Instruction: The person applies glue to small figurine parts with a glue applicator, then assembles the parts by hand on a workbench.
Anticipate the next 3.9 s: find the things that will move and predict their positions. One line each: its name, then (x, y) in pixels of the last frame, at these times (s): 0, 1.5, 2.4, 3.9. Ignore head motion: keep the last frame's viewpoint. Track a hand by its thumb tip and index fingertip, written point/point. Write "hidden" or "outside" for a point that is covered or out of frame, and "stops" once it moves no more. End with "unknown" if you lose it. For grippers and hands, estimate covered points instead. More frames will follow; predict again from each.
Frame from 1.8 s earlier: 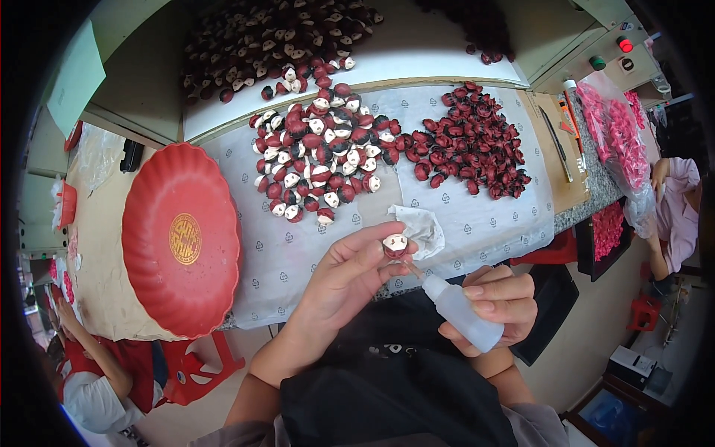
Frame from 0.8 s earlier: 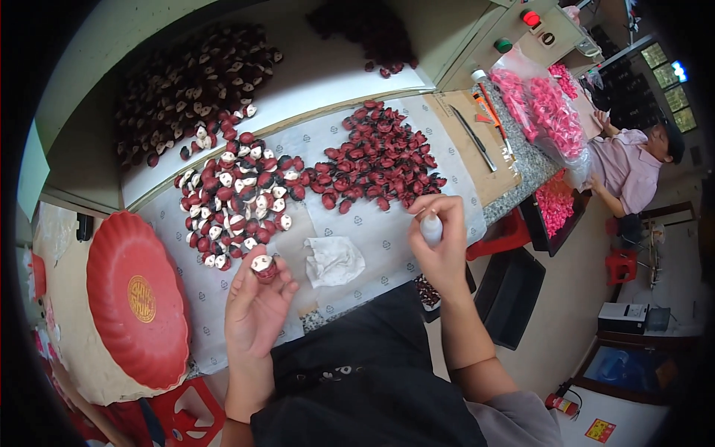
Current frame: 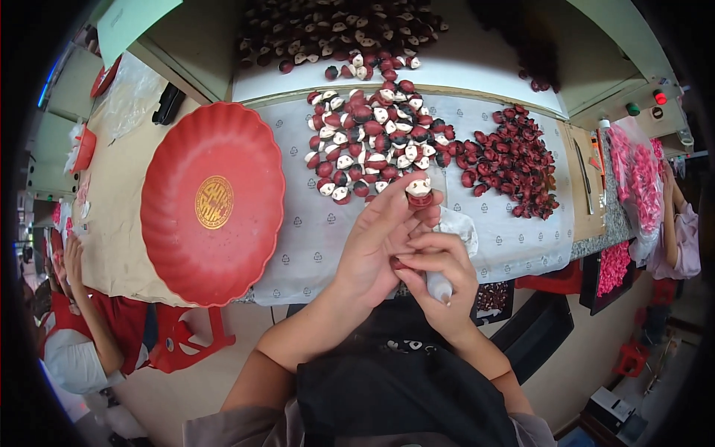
translucent glue bottle with needle tip: (439, 285) (468, 288) (504, 258) (494, 248)
red figurine head with white face: (419, 192) (445, 235) (449, 241) (441, 239)
red and black figurine hair piece: (397, 263) (449, 236) (454, 243) (444, 242)
left hand: (396, 201)/(417, 176) (435, 248)/(439, 223) (438, 255)/(443, 230) (433, 253)/(434, 231)
right hand: (401, 268)/(406, 255) (441, 245)/(457, 236) (459, 254)/(464, 239) (453, 246)/(453, 240)

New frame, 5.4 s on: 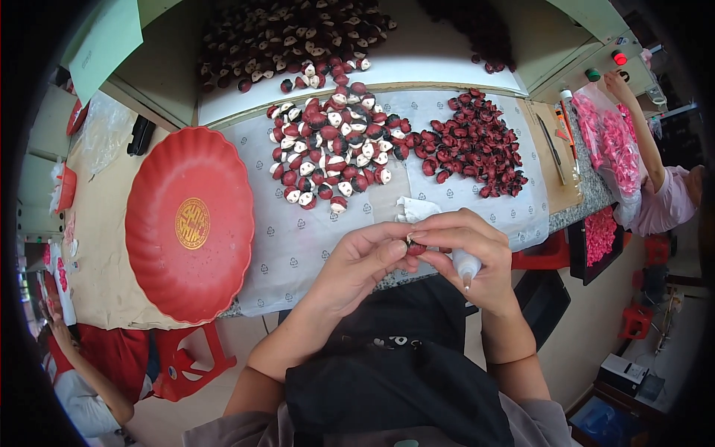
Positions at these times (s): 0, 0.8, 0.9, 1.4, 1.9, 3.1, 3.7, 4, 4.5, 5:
translucent glue bottle with needle tip: (466, 263) (463, 246) (462, 246) (459, 243) (462, 246) (462, 250) (452, 287) (453, 291) (457, 314) (461, 293)
red figurine head with white face: (413, 245) (408, 251) (408, 252) (405, 252) (409, 258) (412, 258) (416, 253) (418, 256) (421, 275) (420, 262)
red and black figurine hair piece: (417, 247) (414, 251) (413, 252) (411, 252) (414, 258) (417, 256) (418, 250) (421, 254) (424, 274) (423, 261)
left hand: (396, 245)/(416, 232) (404, 261)/(414, 238) (405, 262)/(414, 240) (404, 262)/(412, 239) (407, 269)/(414, 244) (410, 267)/(420, 245) (408, 262)/(420, 234) (414, 269)/(427, 238) (419, 286)/(429, 258) (419, 274)/(432, 243)
right hand: (421, 258)/(420, 232) (420, 257)/(419, 242) (420, 257)/(419, 243) (420, 254)/(418, 240) (423, 258)/(420, 243) (425, 258)/(417, 243) (420, 263)/(426, 241) (421, 270)/(426, 248) (420, 282)/(427, 267) (416, 274)/(430, 256)

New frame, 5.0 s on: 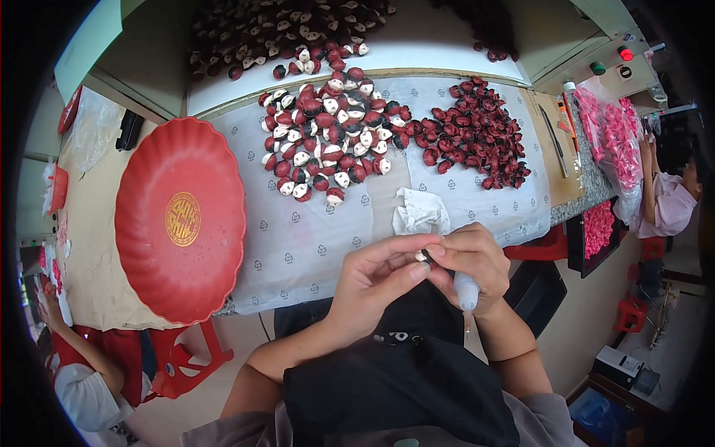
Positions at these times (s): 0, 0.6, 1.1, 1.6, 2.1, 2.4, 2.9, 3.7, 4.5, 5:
translucent glue bottle with needle tip: (466, 289) (461, 291) (471, 278) (483, 253) (479, 246) (480, 248) (472, 278) (472, 261) (472, 254) (469, 253)
red figurine head with white face: (423, 256) (420, 254) (431, 247) (437, 257) (435, 250) (432, 243) (434, 249) (430, 249) (425, 246) (422, 247)
red and black figurine hair piece: (427, 255) (424, 253) (434, 245) (442, 256) (440, 249) (437, 243) (436, 250) (432, 248) (427, 244) (425, 245)
left hand: (422, 269)/(437, 236) (419, 267)/(433, 241) (426, 265)/(435, 232) (422, 271)/(432, 242) (418, 267)/(429, 242) (417, 254)/(428, 234) (412, 255)/(424, 234) (413, 258)/(417, 236) (412, 248)/(412, 237) (410, 245)/(414, 226)
right hand: (419, 269)/(435, 250) (417, 269)/(431, 251) (423, 266)/(439, 246) (445, 261)/(459, 232) (440, 252)/(449, 237) (436, 252)/(445, 237) (425, 265)/(439, 241) (432, 264)/(437, 241) (438, 257)/(429, 239) (430, 256)/(424, 233)

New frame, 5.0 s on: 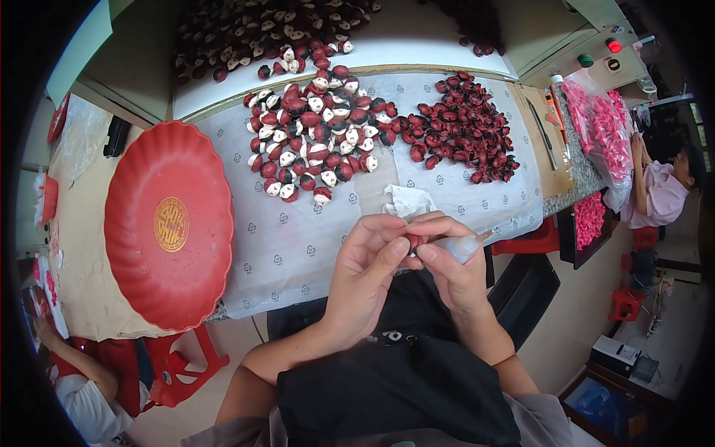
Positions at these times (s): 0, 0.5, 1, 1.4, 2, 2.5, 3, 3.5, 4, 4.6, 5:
translucent glue bottle with needle tip: (459, 248) (465, 268) (472, 276) (461, 278) (397, 181) (370, 204) (417, 238) (512, 256) (481, 299) (467, 299) (468, 300)
red figurine head with white face: (411, 244) (424, 251) (424, 253) (416, 252) (165, 182) stops
red and black figurine hair piece: (413, 241) (426, 251) (423, 255) (413, 254) (163, 183) stops
red figurine head with white face: (369, 163) (369, 163) (369, 163) (369, 163) hidden hidden (372, 214) (400, 224) (404, 232) stops
left hand: (400, 242)/(403, 223) (407, 253)/(415, 231) (410, 265)/(417, 242) (406, 266)/(412, 239) (239, 264)/(236, 234) (303, 212)/(305, 183) (354, 223)/(353, 191) (375, 228)/(397, 201) (378, 236)/(406, 210) (383, 238)/(410, 215) (383, 235)/(409, 215)
right hand: (421, 252)/(414, 230) (421, 267)/(442, 232) (428, 265)/(436, 247) (424, 265)/(427, 251) (389, 185)/(387, 160) (364, 203)/(374, 174) (404, 244)/(420, 206) (494, 270)/(520, 235) (445, 321)/(494, 288) (432, 315)/(479, 291) (433, 317)/(479, 291)

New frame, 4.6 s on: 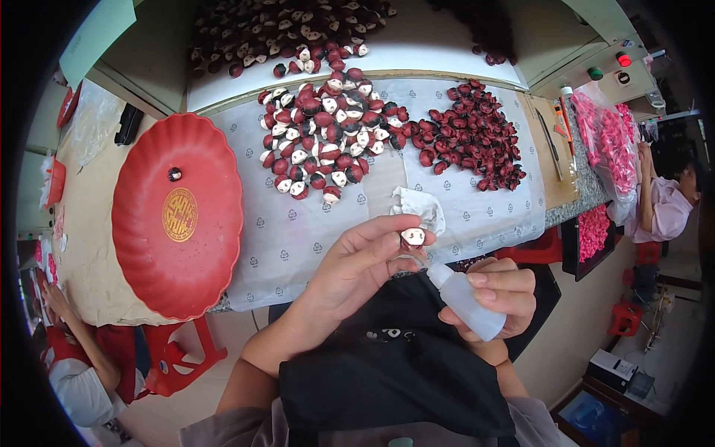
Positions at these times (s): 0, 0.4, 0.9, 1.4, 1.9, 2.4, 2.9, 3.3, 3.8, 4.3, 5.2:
translucent glue bottle with needle tip: (468, 303) (469, 304) (473, 301) (491, 290) (499, 203) (436, 263) (455, 269) (476, 256) (459, 267) (466, 270) (478, 241)
red figurine head with white face: (412, 238) (412, 237) (407, 234) (395, 228) (372, 213) (411, 177) (397, 189) (424, 214) (427, 220) (428, 224) (431, 232)
red and black figurine hair piece: hidden hidden hidden hidden (482, 184) (397, 247) (405, 249) (429, 217) (429, 217) (432, 226) (434, 232)
left hand: (389, 239)/(417, 218) (389, 236)/(416, 218) (384, 233)/(410, 216) (370, 229)/(395, 212) (347, 216)/(370, 192) (388, 184)/(405, 158) (372, 197)/(392, 170) (401, 217)/(422, 197) (414, 232)/(425, 208) (418, 238)/(419, 212) (415, 243)/(423, 221)
right hand: (433, 317)/(480, 295) (435, 319)/(480, 295) (435, 314)/(484, 292) (458, 296)/(506, 277) (491, 196)/(506, 191) (396, 258)/(397, 239) (407, 258)/(414, 241) (428, 232)/(440, 215) (428, 233)/(441, 214) (435, 240)/(446, 227) (436, 239)/(437, 229)

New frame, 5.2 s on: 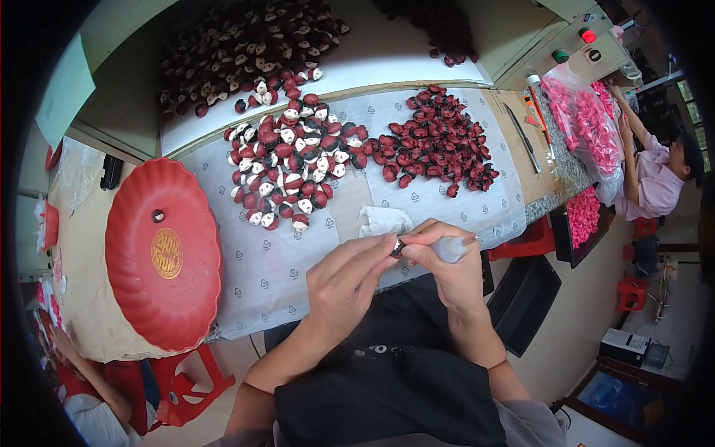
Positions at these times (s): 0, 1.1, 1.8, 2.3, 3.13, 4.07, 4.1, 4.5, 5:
translucent glue bottle with needle tip: (449, 249) (436, 289) (316, 245) (414, 252) (455, 308) (443, 310) (443, 310) (444, 307) (449, 298)
red figurine head with white face: (398, 247) (393, 255) (156, 244) (139, 226) stops
red and black figurine hair piece: (400, 247) (396, 255) (156, 243) (138, 227) stops
red figurine head with white face: (299, 222) (299, 222) (300, 223) (358, 238) (376, 248) (377, 250) (378, 249) (375, 248) (371, 243)
left hand: (386, 259)/(389, 238) (389, 264)/(396, 237) (164, 291)/(147, 272) (357, 252)/(357, 225) (355, 253)/(382, 227) (359, 252)/(385, 231) (358, 251)/(384, 231) (356, 250)/(381, 230) (346, 247)/(370, 226)
right hand: (406, 252)/(406, 243) (398, 266)/(408, 248) (326, 239)/(303, 219) (377, 260)/(382, 231) (425, 338)/(470, 297) (414, 328)/(456, 302) (414, 328)/(456, 302) (416, 323)/(457, 299) (423, 314)/(468, 289)

